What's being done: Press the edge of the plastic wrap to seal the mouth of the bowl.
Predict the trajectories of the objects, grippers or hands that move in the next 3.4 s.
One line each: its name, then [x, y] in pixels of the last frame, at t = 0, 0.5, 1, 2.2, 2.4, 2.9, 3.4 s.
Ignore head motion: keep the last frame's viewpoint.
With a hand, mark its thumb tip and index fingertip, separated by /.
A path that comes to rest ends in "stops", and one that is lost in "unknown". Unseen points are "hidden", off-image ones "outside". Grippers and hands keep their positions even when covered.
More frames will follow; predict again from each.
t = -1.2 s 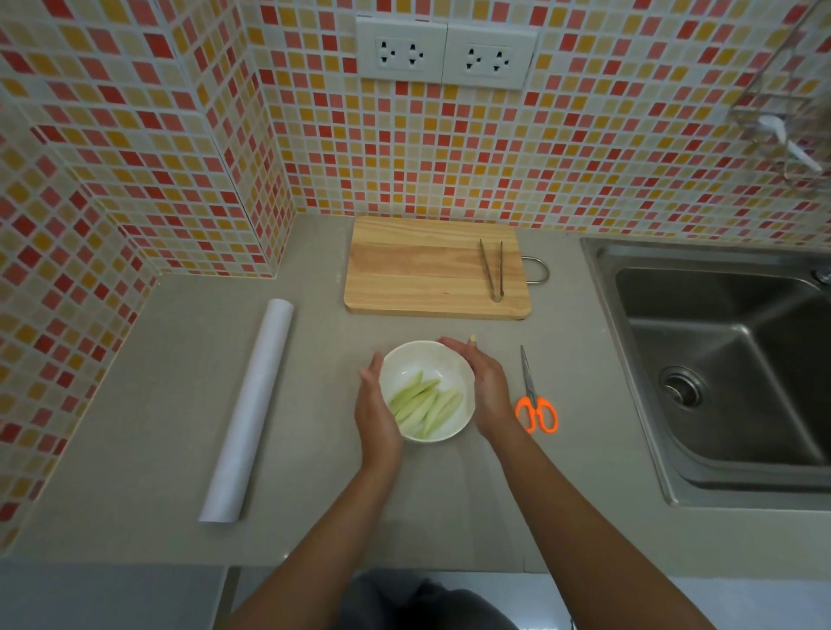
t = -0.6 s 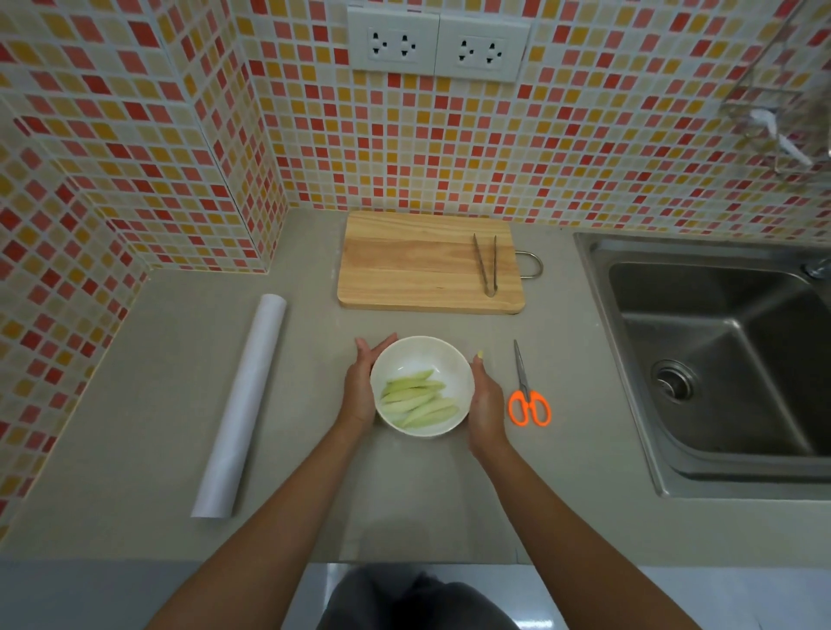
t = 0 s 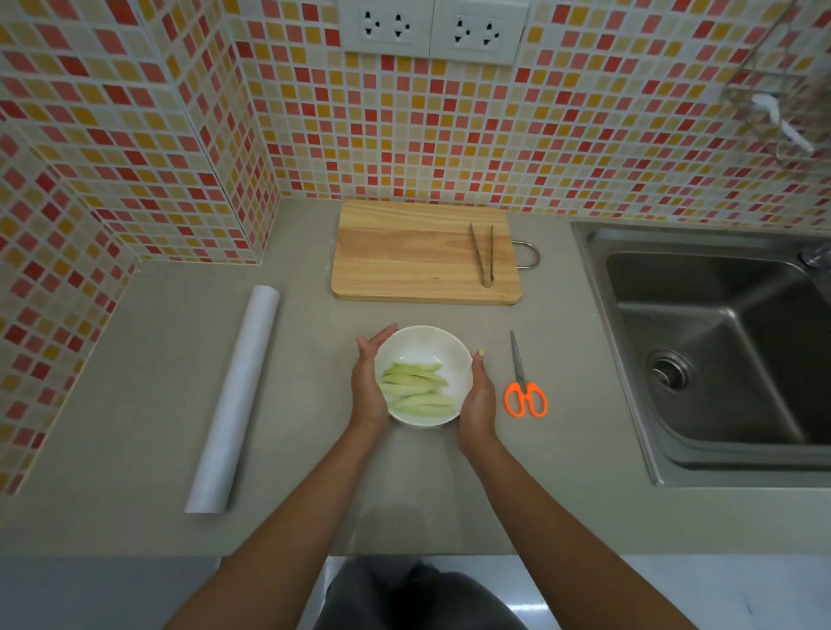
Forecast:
white bowl of green vegetable slices covered in plastic wrap: [423, 375] [422, 375] [423, 370] [430, 370] [433, 369] [432, 366] [434, 361]
left hand: [362, 336]/[398, 330] [356, 359]/[374, 344] [350, 311]/[384, 309] [365, 348]/[393, 335] [368, 335]/[409, 331] [369, 348]/[391, 331] [362, 324]/[408, 317]
right hand: [473, 352]/[443, 353] [470, 329]/[441, 332] [495, 344]/[466, 345] [474, 345]/[453, 338] [479, 353]/[459, 347] [473, 330]/[453, 326] [487, 340]/[458, 333]

